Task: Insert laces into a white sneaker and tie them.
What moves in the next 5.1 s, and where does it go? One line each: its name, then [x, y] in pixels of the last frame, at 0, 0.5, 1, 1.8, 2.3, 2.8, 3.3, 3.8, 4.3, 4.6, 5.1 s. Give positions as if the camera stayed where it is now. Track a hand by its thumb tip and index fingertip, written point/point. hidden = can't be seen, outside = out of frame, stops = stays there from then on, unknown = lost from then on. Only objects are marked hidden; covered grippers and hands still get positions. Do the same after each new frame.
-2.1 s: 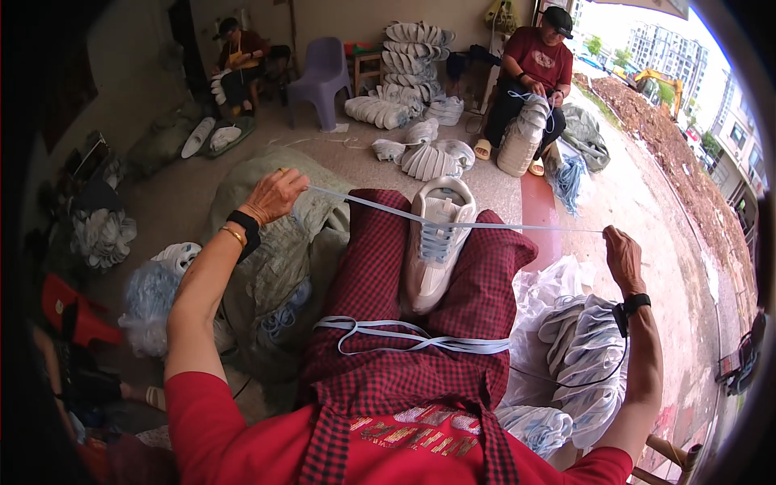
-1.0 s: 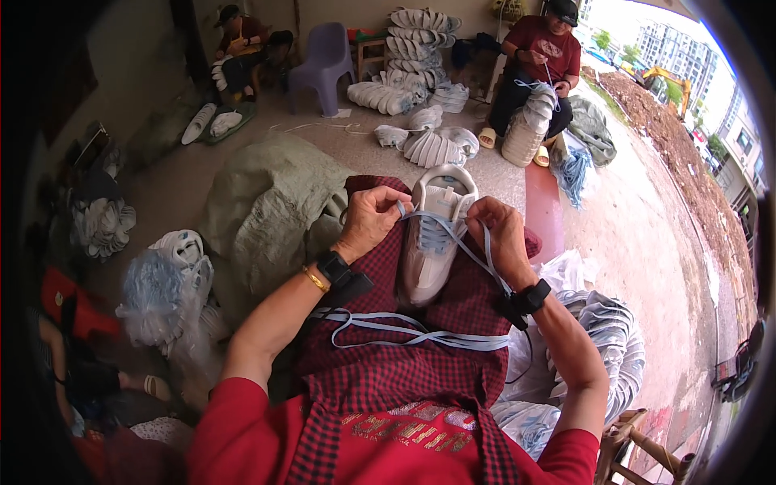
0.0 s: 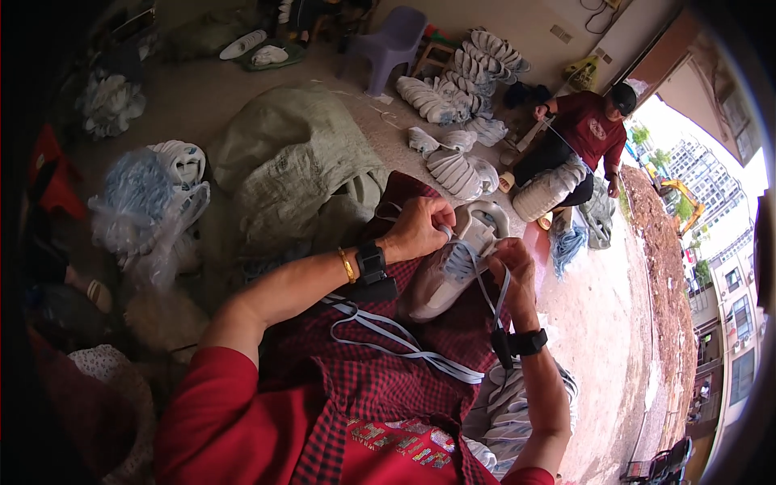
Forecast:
white sneaker upper: [456, 262] [455, 259] [453, 268] [449, 263] [454, 278] [451, 265] [451, 265] [451, 265] [456, 262] stops
light blue shoelace: [462, 251] [463, 250] [463, 259] [462, 258] [476, 277] [476, 282] [461, 236] [453, 242] [460, 247] stops
left hand: [447, 229]/[448, 226] [449, 227]/[452, 222] [462, 234]/[470, 231] [461, 234]/[462, 226] [544, 227]/[534, 230] [533, 196]/[528, 217] [364, 97]/[378, 105] [378, 172]/[372, 168] [449, 255]/[430, 236] [452, 256]/[427, 236] [440, 244]/[440, 232]
right hand: [489, 261]/[497, 248] [489, 257]/[497, 245] [491, 265]/[487, 251] [498, 233]/[496, 231] [561, 189]/[552, 197] [493, 231]/[480, 239] [582, 255]/[573, 261] [532, 288]/[528, 285] [481, 263]/[480, 259] [470, 277]/[473, 272] [493, 279]/[498, 263]

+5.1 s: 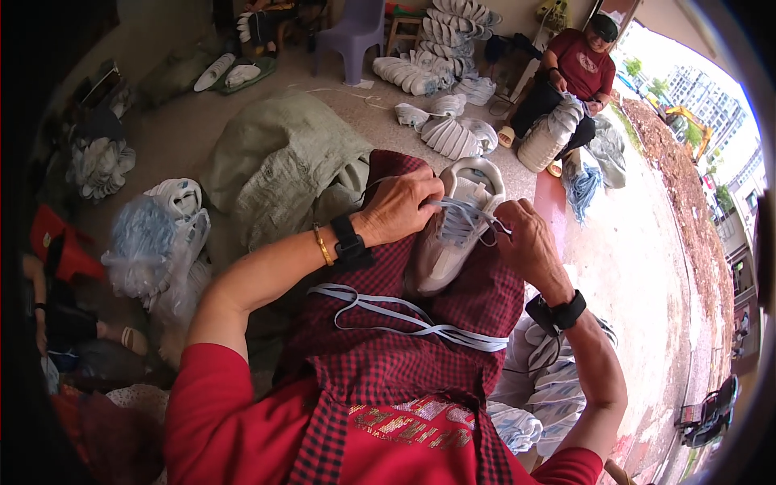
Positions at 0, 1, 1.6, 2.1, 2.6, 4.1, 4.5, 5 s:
left hand: [435, 211]/[432, 199] [382, 153]/[392, 145] [426, 195]/[428, 188] [368, 152]/[384, 142] [318, 134]/[324, 129] [440, 189]/[448, 185] [440, 187]/[452, 180] [436, 188]/[443, 187]
right hand: [499, 236]/[501, 218] [529, 224]/[532, 214] [545, 224]/[546, 219] [569, 234]/[569, 232] [593, 227]/[591, 218] [506, 207]/[490, 204] [486, 195]/[488, 198] [466, 189]/[461, 176]

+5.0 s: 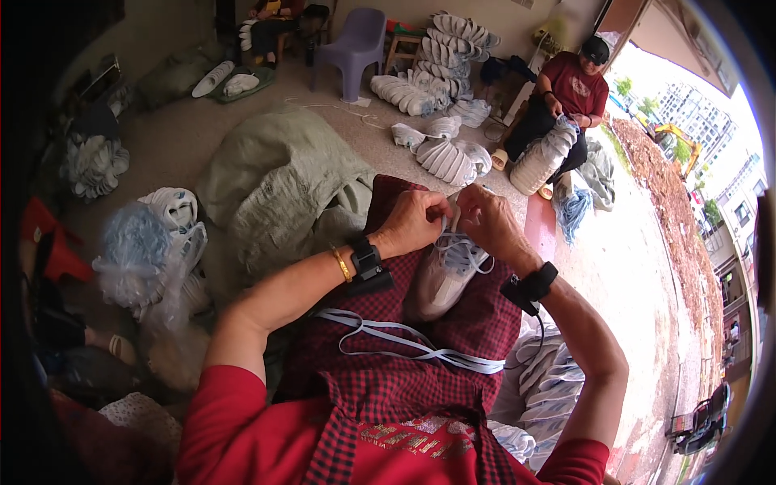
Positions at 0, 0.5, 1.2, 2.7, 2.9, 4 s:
white sneaker upper: [451, 256] [461, 249] [523, 216] [532, 241] [527, 252] [519, 276]
light blue shoelace: [458, 249] [467, 237] [548, 218] [582, 243] [547, 292] [560, 273]
left hand: [438, 215]/[445, 214] [430, 205]/[431, 197] [420, 209]/[425, 199] [461, 224]/[463, 221] [442, 216]/[448, 214] [444, 219]/[461, 215]
right hand: [468, 217]/[464, 204] [525, 210]/[524, 202] [550, 206]/[539, 198] [534, 270]/[551, 252] [510, 291]/[533, 273] [539, 288]/[534, 273]

